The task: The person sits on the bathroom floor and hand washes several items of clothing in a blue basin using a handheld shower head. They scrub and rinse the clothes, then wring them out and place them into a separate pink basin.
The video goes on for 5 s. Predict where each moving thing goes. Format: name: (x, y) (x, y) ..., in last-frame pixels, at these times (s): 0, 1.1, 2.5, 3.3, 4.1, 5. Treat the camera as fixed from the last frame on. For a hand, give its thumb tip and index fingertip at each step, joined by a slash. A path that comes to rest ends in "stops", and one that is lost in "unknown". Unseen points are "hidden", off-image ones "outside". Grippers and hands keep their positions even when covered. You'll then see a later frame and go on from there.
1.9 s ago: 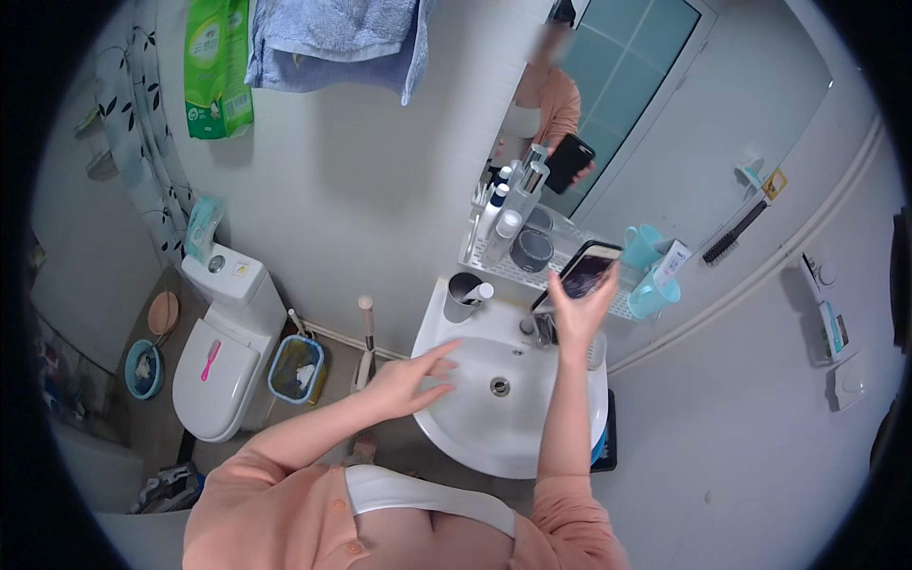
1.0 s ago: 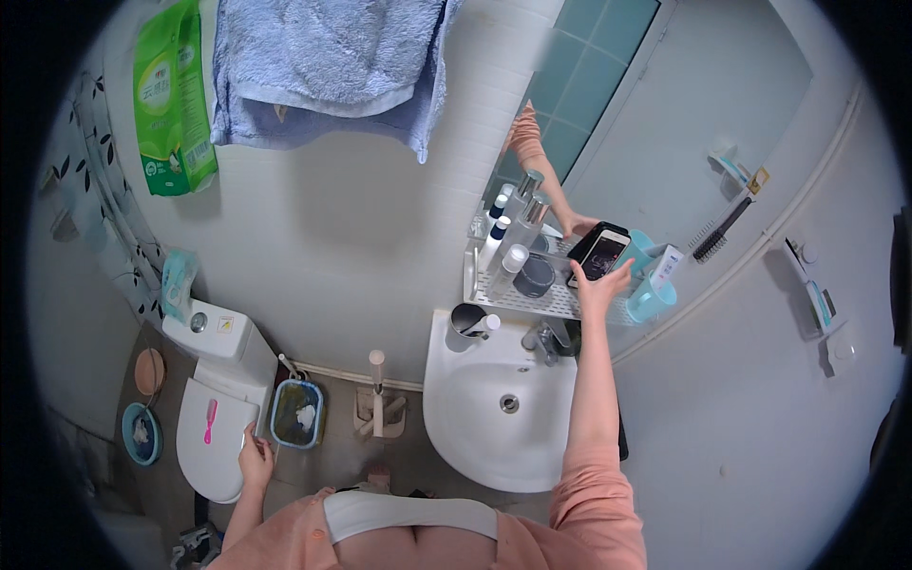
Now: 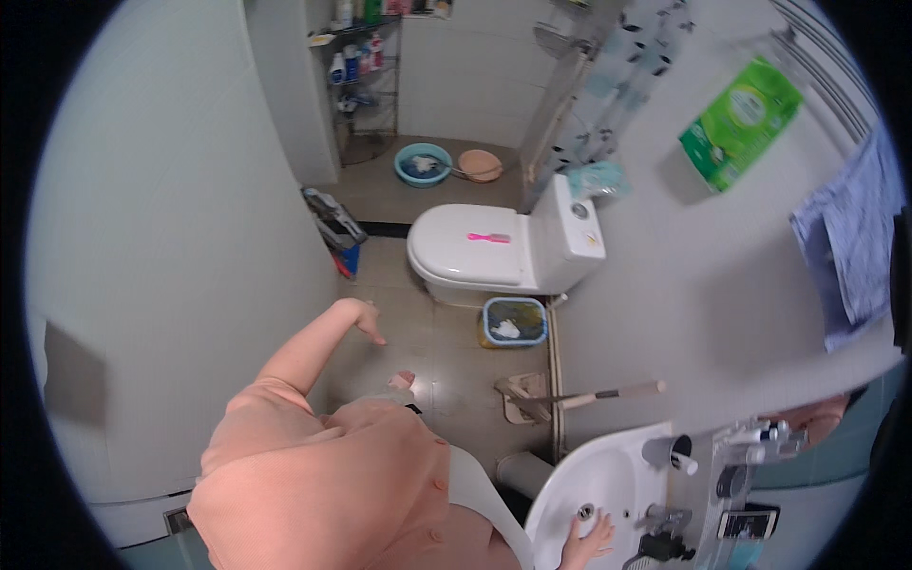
left hand: (380, 344)/(378, 308) (346, 350)/(344, 351) (331, 233)/(329, 244) (331, 156)/(337, 165) (337, 121)/(341, 129) (351, 137)/(354, 147)
right hand: (580, 524)/(602, 515) (448, 355)/(450, 358) (405, 218)/(410, 224) (420, 185)/(422, 191) (402, 145)/(404, 149) (430, 157)/(430, 161)

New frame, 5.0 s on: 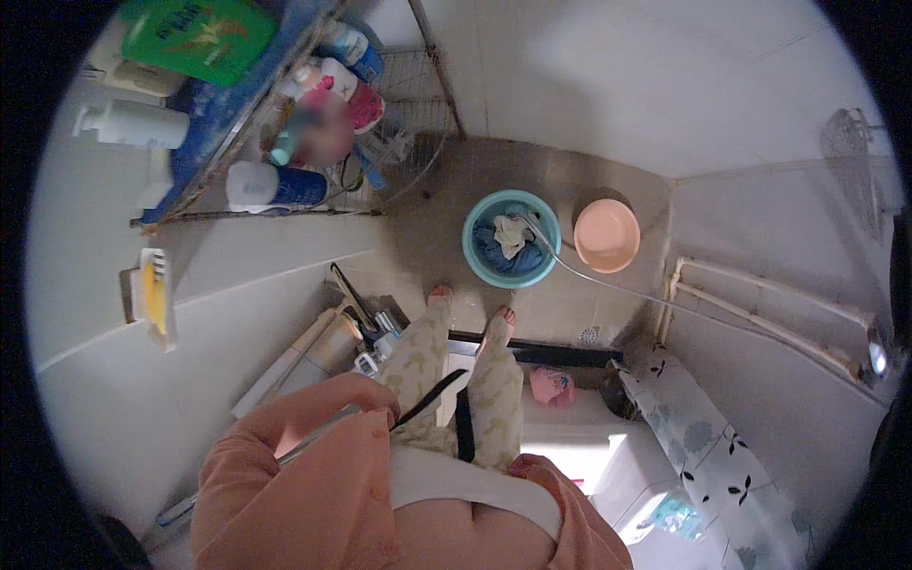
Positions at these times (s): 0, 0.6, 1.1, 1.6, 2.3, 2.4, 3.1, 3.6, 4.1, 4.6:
left hand: (376, 432)/(386, 432) (545, 266)/(548, 267) (536, 296)/(540, 295) (525, 288)/(525, 286) (515, 247)/(523, 262) (514, 243)/(523, 256) (490, 220)/(499, 220) (495, 217)/(494, 202) (504, 221)/(507, 217) (486, 229)/(496, 214)
right hand: (510, 454)/(510, 450) (518, 407)/(517, 406) (502, 376)/(500, 375) (498, 371)/(495, 369) (496, 385)/(491, 383) (496, 396)/(491, 394) (515, 264)/(517, 263) (516, 244)/(519, 232) (516, 252)/(523, 240) (514, 250)/(526, 237)

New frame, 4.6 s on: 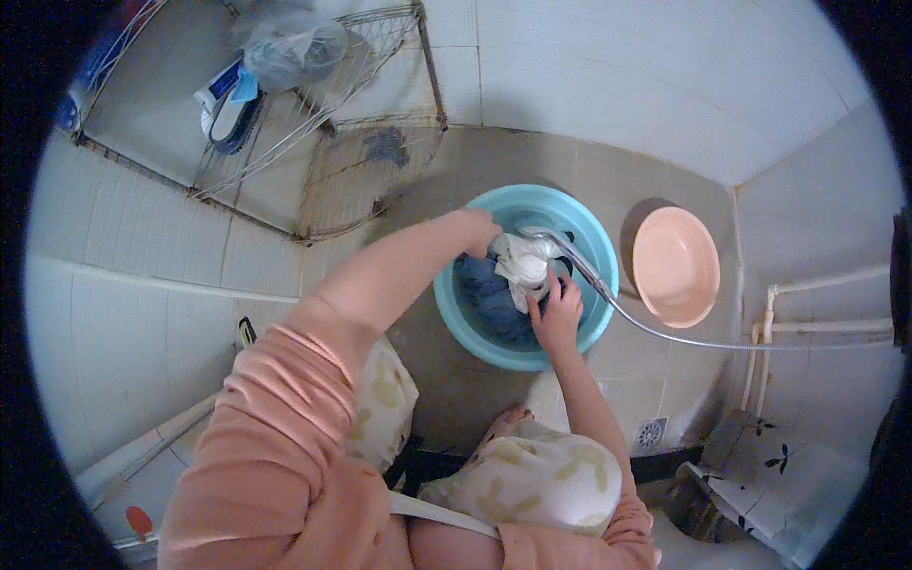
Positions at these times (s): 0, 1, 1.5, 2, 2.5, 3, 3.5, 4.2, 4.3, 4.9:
chrome handheld shower head: (561, 244) (561, 244) (561, 244) (561, 244) (561, 244) (557, 228) (564, 221) (552, 226) stops
white shirt with black trim: (524, 265) (531, 260) (527, 262) (531, 260) (537, 255) (539, 256) (546, 252) (543, 257) stops
blue garment: (493, 299) (508, 318) (506, 320) (509, 323) (509, 315) (531, 313) stops
left hand: (479, 260)/(498, 236) (528, 281)/(507, 251) (521, 284)/(509, 257) (522, 284)/(507, 258) (526, 277)/(512, 249) (525, 258)/(513, 237) (539, 275)/(535, 247) (532, 280)/(530, 255) stops
right hand: (531, 298)/(553, 272) (530, 291)/(553, 274) (525, 294)/(550, 270) (526, 292)/(553, 268) (533, 288)/(554, 273) (578, 257)/(587, 240) (600, 254)/(603, 238) (576, 245)/(577, 224) (577, 251)/(579, 230) (562, 273)/(575, 257)

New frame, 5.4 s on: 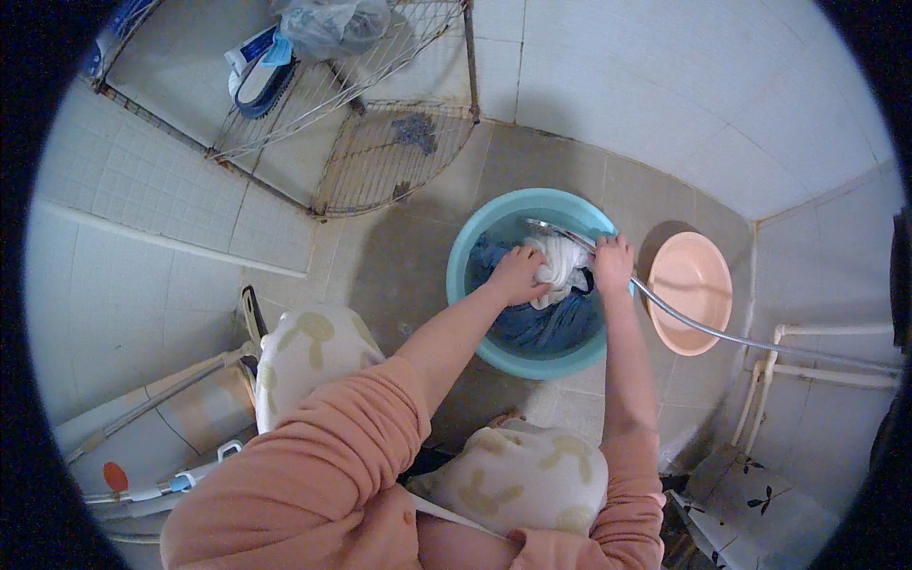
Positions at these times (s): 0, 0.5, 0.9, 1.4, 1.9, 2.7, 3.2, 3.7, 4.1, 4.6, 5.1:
chrome handheld shower head: (570, 235) (581, 225) (610, 243) (636, 252) (618, 258) (632, 257) (630, 255) (624, 262) (620, 259) (619, 261) (629, 259)
white shirt with black trim: (560, 266) (573, 266) (580, 272) (599, 258) (589, 266) (565, 257) (593, 317) stops
blue garment: (539, 321) (539, 321) (539, 321) (539, 321) (539, 321) (539, 321) (531, 321) (545, 304) (552, 292) (548, 282) (542, 266)
left hand: (550, 290)/(541, 261) (552, 307)/(546, 254) (549, 303)/(554, 251) (554, 247)/(573, 215) (541, 281)/(564, 240) (539, 255)/(524, 227) (546, 337)/(583, 318) (574, 270)/(564, 239) (543, 247)/(525, 237) (498, 250)/(492, 250) (544, 309)/(591, 287)
right hand: (593, 259)/(601, 245) (604, 257)/(624, 245) (628, 284)/(650, 286) (645, 301)/(664, 306) (629, 301)/(649, 309) (638, 306)/(653, 315) (638, 305)/(651, 316) (633, 310)/(647, 318) (630, 304)/(644, 313) (630, 306)/(645, 314) (636, 307)/(650, 318)

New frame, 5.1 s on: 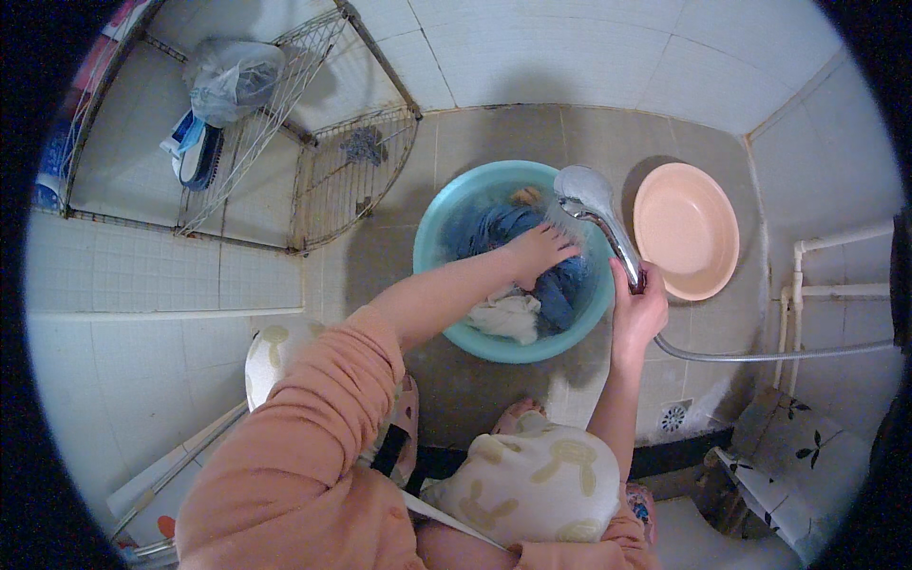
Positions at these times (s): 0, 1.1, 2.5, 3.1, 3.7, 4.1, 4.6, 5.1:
chrome handheld shower head: (598, 211) (558, 216) (575, 223) stops
white shirt with black trim: (506, 315) (506, 315) (453, 301) (379, 284) (401, 281) (386, 283) (412, 292) (438, 293)
blue garment: (513, 242) (523, 265) (477, 230) stops
left hand: (529, 286)/(574, 251) (511, 265)/(552, 246) (462, 316)/(491, 288) (501, 258)/(495, 269) (480, 305)/(482, 288) (493, 308)/(492, 279) (511, 303)/(522, 269) (506, 268)/(508, 252)
right hand: (616, 262)/(638, 270) (563, 228)/(577, 224) (502, 306)/(512, 276) (524, 296)/(521, 274) (543, 290)/(542, 265) (538, 291)/(540, 279) (595, 259)/(590, 257) (641, 267)/(647, 260)

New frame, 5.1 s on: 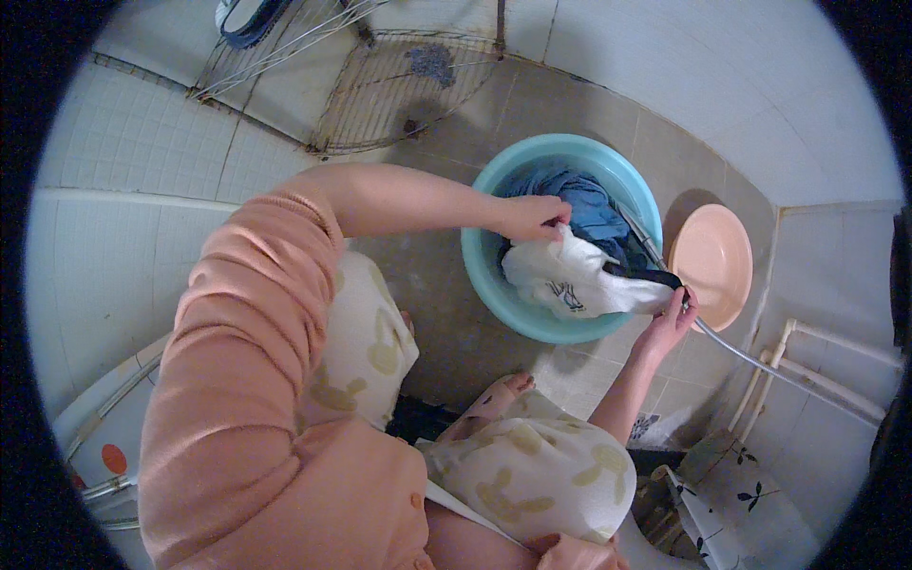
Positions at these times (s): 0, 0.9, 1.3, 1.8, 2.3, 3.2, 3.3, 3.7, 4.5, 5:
white shirt with black trim: (581, 276) (662, 264) (569, 254) (566, 267) (620, 248) (670, 249) (694, 247) (550, 263) (542, 279) (537, 284)
left hand: (557, 244)/(561, 229) (558, 258)/(563, 251) (584, 208)/(591, 195) (578, 251)/(617, 207) (551, 195)/(559, 181) (839, 392)/(886, 287) unknown
right hand: (681, 292)/(683, 286) (810, 270)/(786, 228) (646, 282)/(648, 261) (605, 243)/(610, 232) (759, 280)/(753, 255) (859, 237)/(893, 214) unknown

